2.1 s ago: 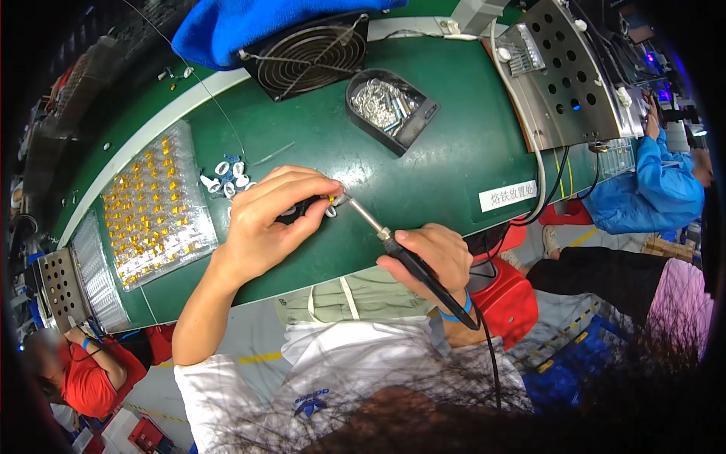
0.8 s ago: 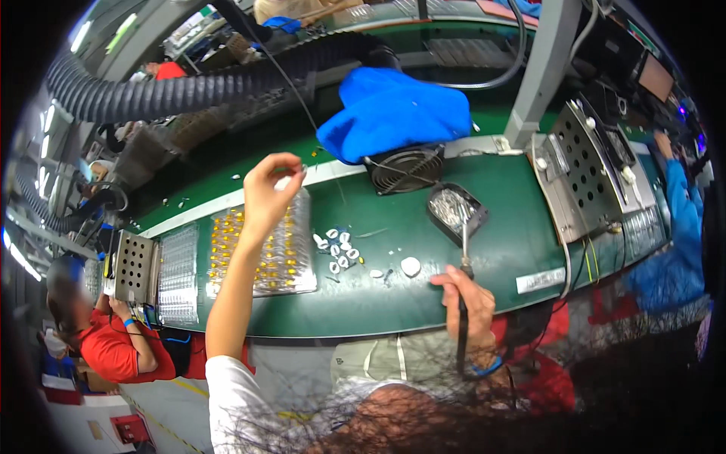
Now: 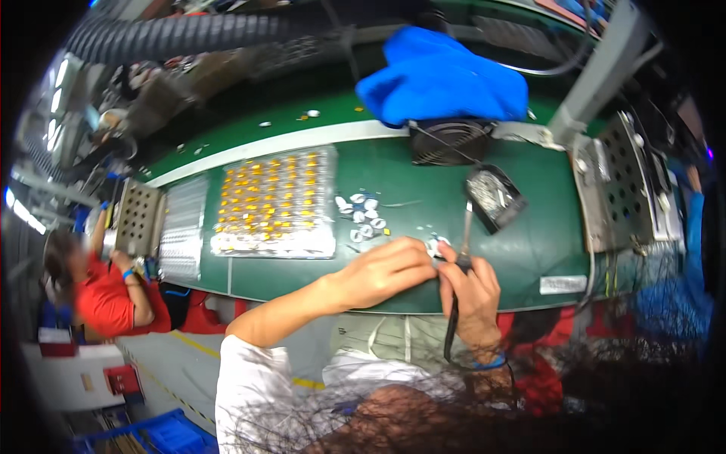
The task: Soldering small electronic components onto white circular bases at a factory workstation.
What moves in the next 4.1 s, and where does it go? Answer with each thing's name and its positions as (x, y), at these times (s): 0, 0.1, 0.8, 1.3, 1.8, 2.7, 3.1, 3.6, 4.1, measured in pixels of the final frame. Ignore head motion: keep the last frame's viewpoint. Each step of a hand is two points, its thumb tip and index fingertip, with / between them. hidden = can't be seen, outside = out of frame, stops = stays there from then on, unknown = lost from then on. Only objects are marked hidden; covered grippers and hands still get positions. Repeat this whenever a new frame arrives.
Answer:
black-handled soldering iron: (461, 272) (462, 270) (474, 273) (476, 306) (466, 304) stops
small yellow component: hidden hidden (322, 167) (426, 224) (431, 236) stops
left hand: (410, 280)/(425, 268) (384, 257)/(397, 246) (318, 176)/(317, 153) (423, 233)/(429, 215) (429, 244)/(435, 227) (430, 246)/(436, 227) (426, 248)/(437, 224) stops
right hand: (445, 273)/(444, 265) (445, 272)/(445, 265) (447, 275)/(456, 257) (455, 302)/(478, 285) (449, 303)/(469, 286) stops

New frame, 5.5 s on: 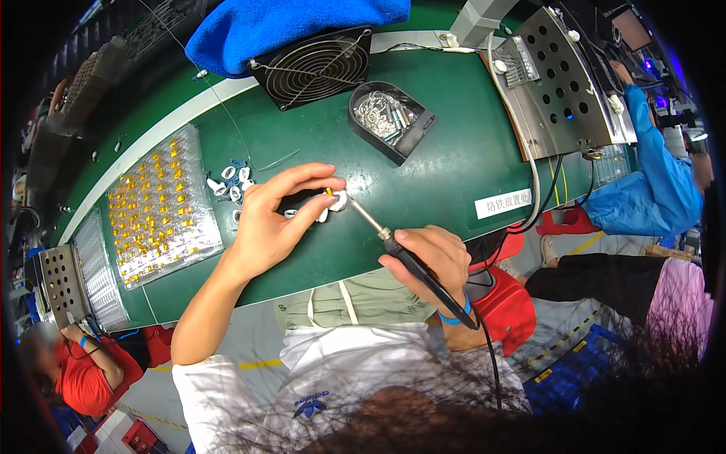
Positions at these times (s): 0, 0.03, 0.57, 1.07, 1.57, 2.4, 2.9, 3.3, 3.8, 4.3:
black-handled soldering iron: (403, 255) (405, 254) (422, 234) (416, 204) (398, 210) (410, 214) (381, 221) (371, 220) (378, 215) (392, 228)
white circular base with blue tab: hidden hidden hidden hidden hidden (166, 168) (330, 198) (335, 196) (331, 200) (330, 202)
left hand: (327, 199)/(329, 169) (326, 199)/(329, 169) (325, 200)/(325, 173) (173, 107)/(174, 95) (231, 72)/(229, 65) (188, 138)/(182, 127) (317, 209)/(317, 204) (247, 213)/(247, 201) (129, 186)/(131, 175) (189, 179)/(186, 164)
right hand: (377, 260)/(397, 233) (379, 258)/(400, 230) (395, 232)/(413, 203) (392, 209)/(401, 174) (376, 211)/(385, 181) (384, 216)/(384, 197) (357, 222)/(355, 211) (357, 230)/(342, 215) (350, 224)/(350, 208) (359, 234)/(363, 216)

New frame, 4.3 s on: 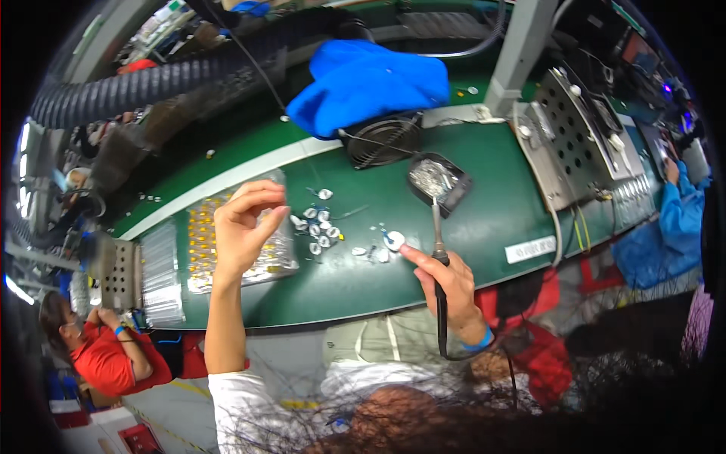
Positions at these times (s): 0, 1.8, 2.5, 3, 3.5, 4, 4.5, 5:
black-handled soldering iron: (440, 266) (440, 293) (439, 294) (437, 295) (438, 294) (438, 295) (436, 296) (465, 286)
small yellow component: (284, 208) hidden (389, 237) (389, 237) (389, 236) (389, 236) (390, 238) hidden
left hand: (281, 209)/(282, 196) (388, 237)/(393, 232) (388, 244)/(393, 227) (385, 245)/(393, 225) (384, 245)/(394, 226) (384, 245)/(394, 224) (385, 246)/(395, 225) (386, 247)/(394, 234)
right hand: (414, 271)/(419, 253) (420, 295)/(438, 275) (420, 296)/(435, 277) (419, 297)/(434, 276) (420, 297)/(435, 275) (419, 298)/(435, 275) (418, 299)/(431, 277) (434, 286)/(452, 260)

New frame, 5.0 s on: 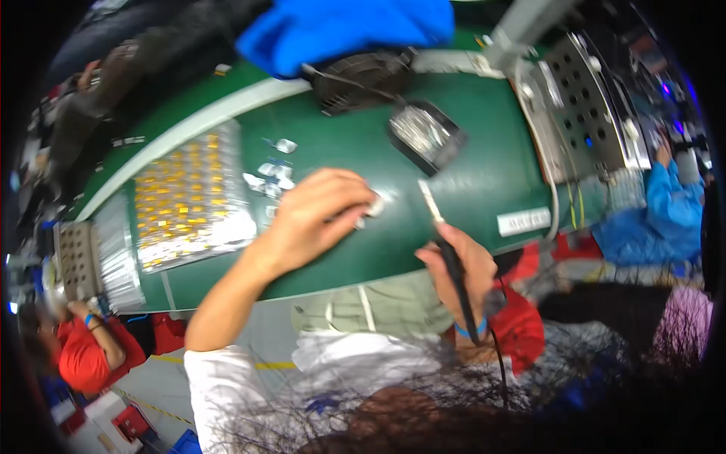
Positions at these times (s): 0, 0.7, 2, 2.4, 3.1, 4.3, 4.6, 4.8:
black-handled soldering iron: (449, 257) (417, 238) (439, 227) (398, 224) (413, 221) (418, 262) (414, 263) (411, 263)
left hand: (358, 210)/(368, 196) (162, 114)/(166, 101) (342, 211)/(359, 196) (346, 195)/(353, 170) (183, 210)/(181, 195) (356, 199)/(362, 179) stops
right hand: (413, 255)/(436, 227) (390, 234)/(407, 212) (410, 225)/(412, 205) (378, 224)/(377, 213) (384, 224)/(387, 209) (394, 260)/(415, 239) (390, 261)/(410, 242) (389, 260)/(409, 242)

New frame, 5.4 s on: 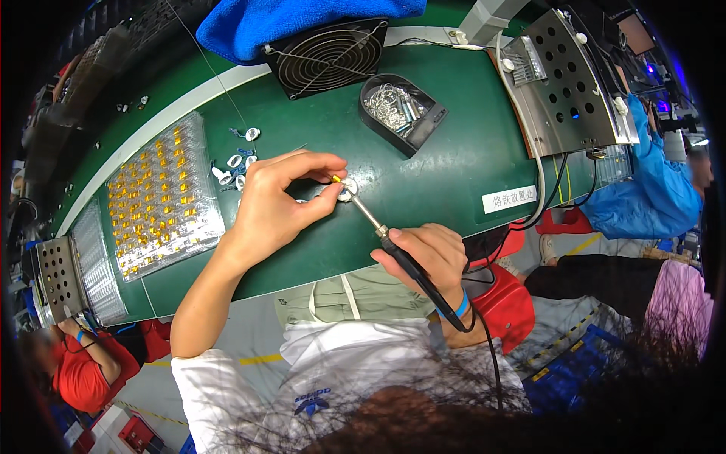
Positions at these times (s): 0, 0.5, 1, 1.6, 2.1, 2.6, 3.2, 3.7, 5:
black-handled soldering iron: (398, 253) (407, 252) (406, 252) (398, 251) (402, 252) (434, 182) (399, 203) (385, 177) (434, 210)
white circular base with blue tab: (346, 190) (346, 190) (346, 190) (345, 189) (347, 190) (316, 198) hidden hidden hidden
left hand: (335, 187)/(341, 164) (333, 184)/(339, 165) (329, 193)/(339, 159) (327, 193)/(339, 162) (330, 192)/(342, 162) (304, 186)/(310, 170) (200, 62)/(203, 53) (294, 8)/(300, 1) (237, 162)/(229, 142)
right hand: (373, 252)/(393, 231) (379, 253)/(401, 230) (380, 251)/(402, 231) (373, 252)/(393, 230) (376, 254)/(398, 231) (419, 180)/(426, 151) (372, 201)/(389, 168) (368, 169)/(389, 140) (408, 207)/(410, 188)

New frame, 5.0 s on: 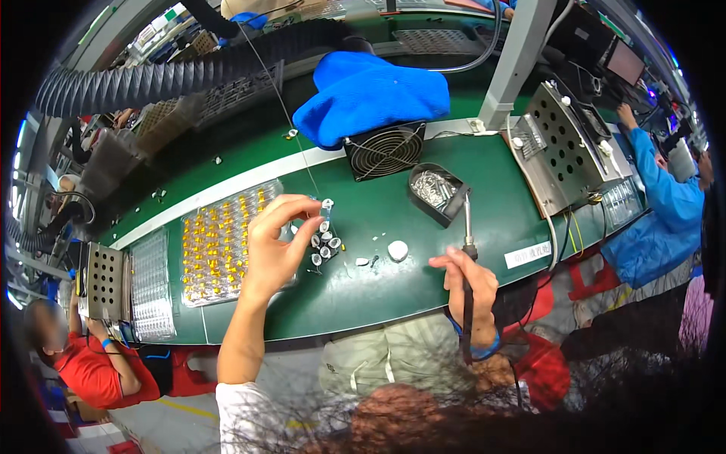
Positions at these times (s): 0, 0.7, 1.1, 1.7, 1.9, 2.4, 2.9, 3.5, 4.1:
black-handled soldering iron: (468, 263) (458, 267) (440, 268) (428, 254) (436, 249) (447, 270) (432, 269) (414, 269) (477, 295)
white circular base with blue tab: hidden (393, 238) (416, 242) (419, 241) (413, 241) (413, 238) (393, 253) (429, 251) (429, 251)
white circular base with blue tab: (295, 228) (315, 201) (315, 201) (315, 201) (315, 201) (315, 201) (315, 201) (315, 201) hidden
left hand: (319, 221)/(315, 204) (364, 251)/(371, 237) (376, 266)/(391, 257) (380, 277)/(392, 266) (388, 249)/(395, 232) (386, 250)/(387, 222) (328, 240)/(333, 226) (211, 241)/(216, 228) (365, 219)/(367, 207)
right hand: (448, 263)/(449, 247) (433, 269)/(435, 253) (420, 272)/(423, 263) (402, 261)/(408, 243) (407, 256)/(417, 232) (418, 268)/(428, 255) (413, 275)/(411, 261) (396, 280)/(400, 261) (450, 294)/(459, 271)

